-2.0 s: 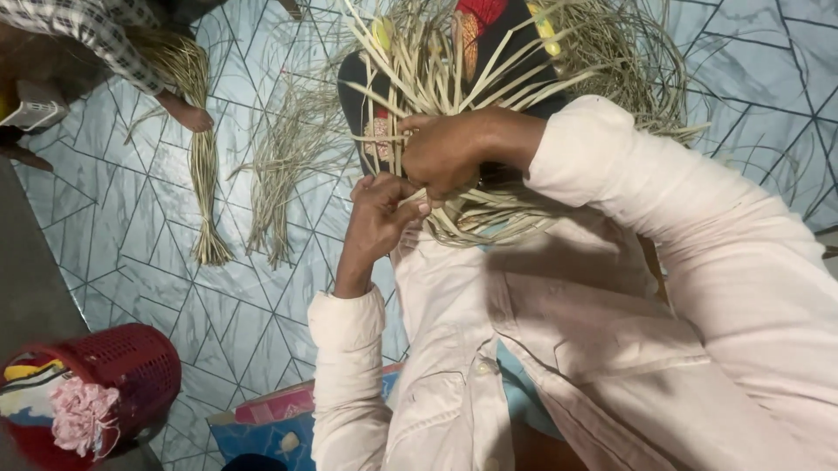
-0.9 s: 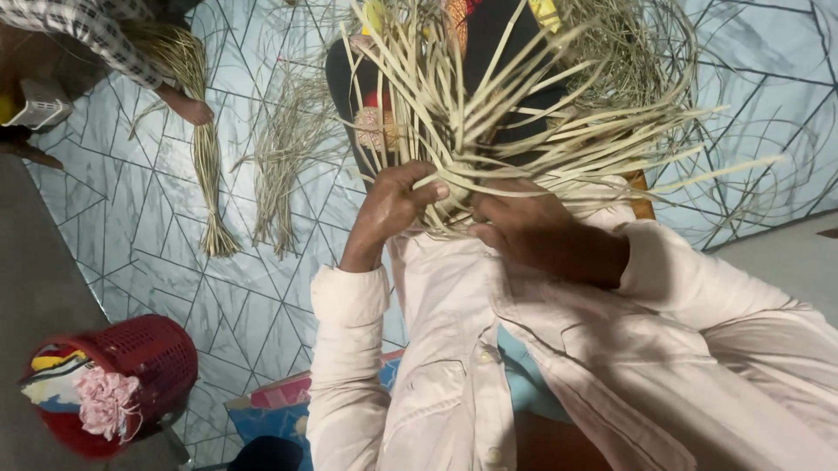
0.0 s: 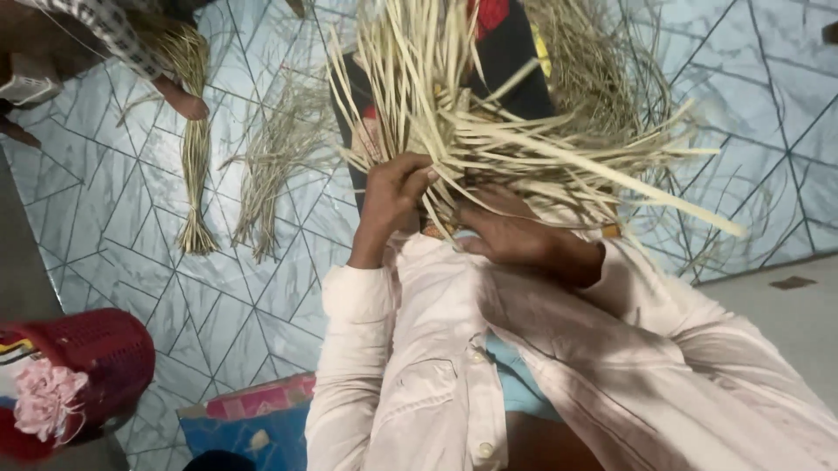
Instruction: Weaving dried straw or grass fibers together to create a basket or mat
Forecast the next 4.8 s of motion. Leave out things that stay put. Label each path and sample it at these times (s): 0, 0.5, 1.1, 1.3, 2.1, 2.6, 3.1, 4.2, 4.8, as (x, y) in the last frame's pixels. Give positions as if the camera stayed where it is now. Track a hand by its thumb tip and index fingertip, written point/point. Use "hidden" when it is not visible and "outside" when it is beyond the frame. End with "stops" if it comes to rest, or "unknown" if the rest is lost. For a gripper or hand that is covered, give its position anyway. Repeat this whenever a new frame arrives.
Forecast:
partly woven straw basket: (448, 154) (459, 131) (481, 67) (482, 87) (484, 76) (483, 62) (480, 88) (479, 126) (482, 127)
left hand: (435, 176)/(436, 168) (478, 165)/(468, 151) (457, 69)/(473, 100) (473, 107)/(482, 82) (469, 99)/(470, 82) (474, 76)/(476, 52) (463, 131)/(467, 95) (474, 146)/(465, 147) (482, 145)/(473, 146)
right hand: (458, 247)/(456, 218) (550, 221)/(529, 214) (504, 201)/(484, 197) (502, 203)/(488, 182) (526, 74)/(517, 13) (530, 18)/outside (526, 152)/(507, 130) (548, 158)/(544, 140) (504, 168)/(498, 161)

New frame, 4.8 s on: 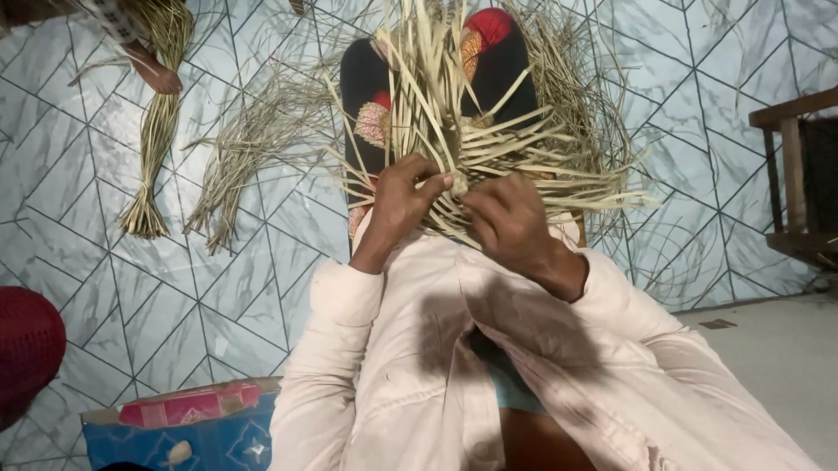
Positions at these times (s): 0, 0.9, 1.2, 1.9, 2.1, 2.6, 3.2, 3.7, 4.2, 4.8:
partly woven straw basket: (453, 164) (453, 160) (451, 157) (437, 169) (434, 170) (432, 169) (421, 167) stops
left hand: (451, 180)/(442, 180) (448, 168)/(447, 176) (444, 164)/(440, 163) (429, 209)/(424, 199) (425, 208)/(423, 193) (430, 204)/(425, 192) (396, 201)/(396, 198) (410, 189)/(404, 183) (408, 193)/(406, 181) (410, 186)/(407, 183)
right hand: (469, 205)/(464, 198) (445, 253)/(446, 248) (432, 260)/(426, 261) (447, 173)/(449, 170) (436, 181)/(439, 177) (423, 183)/(434, 175) (405, 167)/(404, 163) (438, 193)/(452, 174) (427, 200)/(432, 157) (422, 204)/(425, 154)

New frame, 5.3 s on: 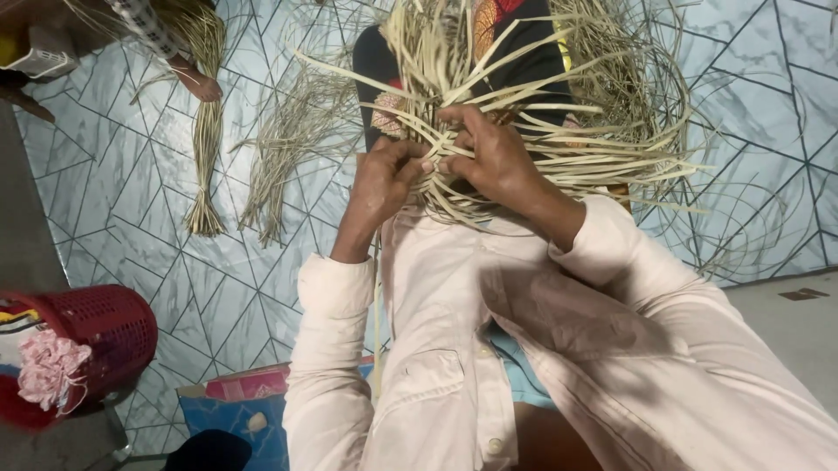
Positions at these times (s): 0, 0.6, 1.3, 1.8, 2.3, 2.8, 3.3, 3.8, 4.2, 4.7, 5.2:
partly woven straw basket: (445, 136) (448, 141) (446, 140) (447, 140) (451, 142) (444, 159) (441, 155) (437, 150) (439, 152) (444, 157) (452, 158)
left hand: (429, 166)/(428, 155) (430, 179)/(424, 166) (428, 178)/(424, 174) (427, 190)/(422, 174) (441, 160)/(430, 154) (420, 188)/(420, 178) (421, 184)/(420, 173) (423, 175)/(423, 167) (422, 170)/(423, 168) (432, 178)/(434, 176) (468, 193)/(454, 198)
right hand: (444, 168)/(441, 118) (446, 170)/(446, 118) (435, 190)/(443, 122) (437, 199)/(429, 118) (450, 201)/(449, 176) (488, 163)/(481, 155) (417, 159)/(425, 154) (431, 165)/(449, 161) (436, 196)/(439, 190) (455, 184)/(480, 184) (453, 150)/(450, 159)

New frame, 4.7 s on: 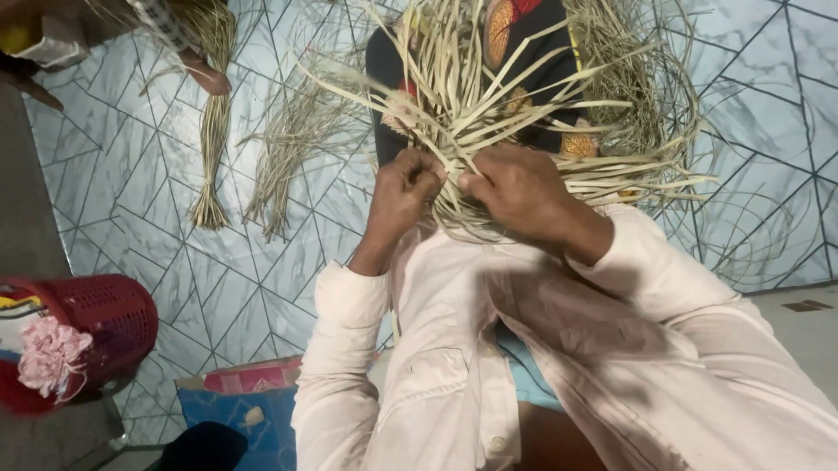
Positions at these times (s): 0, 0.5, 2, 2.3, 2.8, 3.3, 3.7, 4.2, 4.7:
left hand: (441, 175)/(443, 173) (477, 190)/(462, 196) (445, 168)/(444, 176) (450, 174)/(447, 182) (447, 174)/(444, 173) (444, 173)/(439, 173) (452, 177)/(448, 167) (453, 157)/(453, 167) (455, 150)/(451, 152)
right hand: (464, 182)/(488, 182) (463, 147)/(459, 156) (461, 200)/(464, 197) (502, 186)/(493, 185) (474, 177)/(492, 168) (470, 184)/(490, 196) (450, 129)/(446, 129) (482, 186)/(494, 189) (513, 153)/(510, 148)

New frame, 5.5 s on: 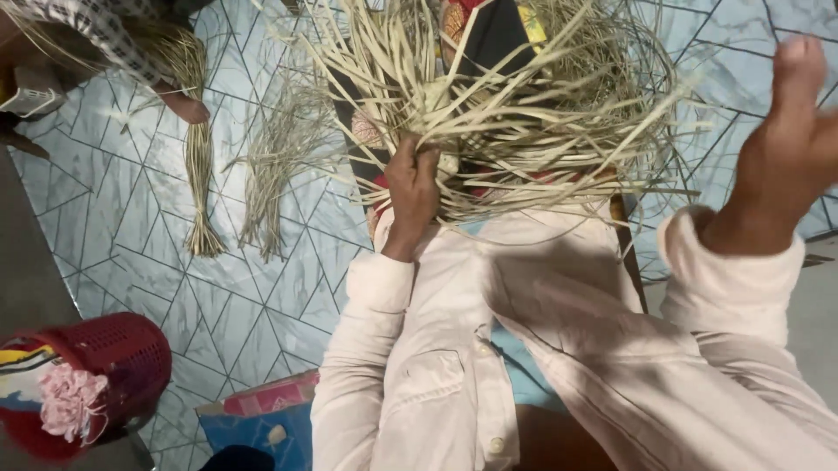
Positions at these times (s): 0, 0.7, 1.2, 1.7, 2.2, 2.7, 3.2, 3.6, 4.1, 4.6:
partly woven straw basket: (439, 131) (434, 140) (433, 135) (427, 133) (426, 135) (432, 136) (433, 134) (425, 139) stops
left hand: (433, 151)/(438, 148) (324, 97)/(331, 89) (422, 170)/(415, 154) (423, 170)/(412, 164) (409, 174)/(405, 178) (411, 165)/(413, 151) (424, 162)/(417, 173) (401, 181)/(403, 173) (409, 179)/(401, 183) (406, 183)/(398, 184)
right hand: (803, 50)/(794, 60) (462, 195)/(469, 177) (443, 192)/(463, 179) (412, 150)/(420, 151) (419, 166)/(435, 163) (452, 167)/(462, 159) (431, 104)/(430, 107) (428, 117)/(424, 118) (418, 174)/(433, 171) (431, 165)/(438, 168)

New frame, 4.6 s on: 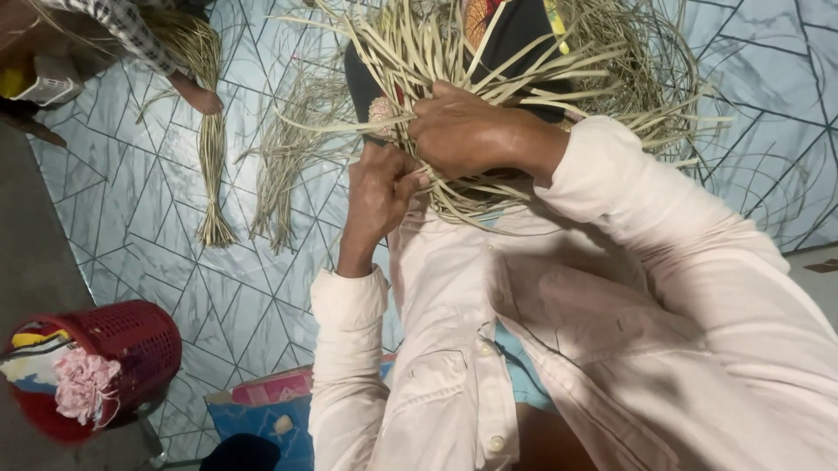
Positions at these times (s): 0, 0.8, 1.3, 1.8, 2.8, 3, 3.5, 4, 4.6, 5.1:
left hand: (421, 179)/(414, 180) (434, 159)/(434, 151) (416, 153)/(415, 145) (413, 151)/(417, 141) (421, 182)/(419, 148) (428, 188)/(423, 154) (418, 186)/(405, 140) (413, 191)/(401, 154) (415, 188)/(405, 186) (414, 195)/(405, 189)
right hand: (448, 162)/(454, 164) (453, 216)/(436, 189) (482, 181)/(450, 151) (438, 250)/(409, 238) (548, 188)/(535, 134) (516, 169)/(492, 133) (421, 164)/(386, 147) (449, 163)/(452, 167) (447, 168)/(444, 175) (444, 158)/(464, 136)

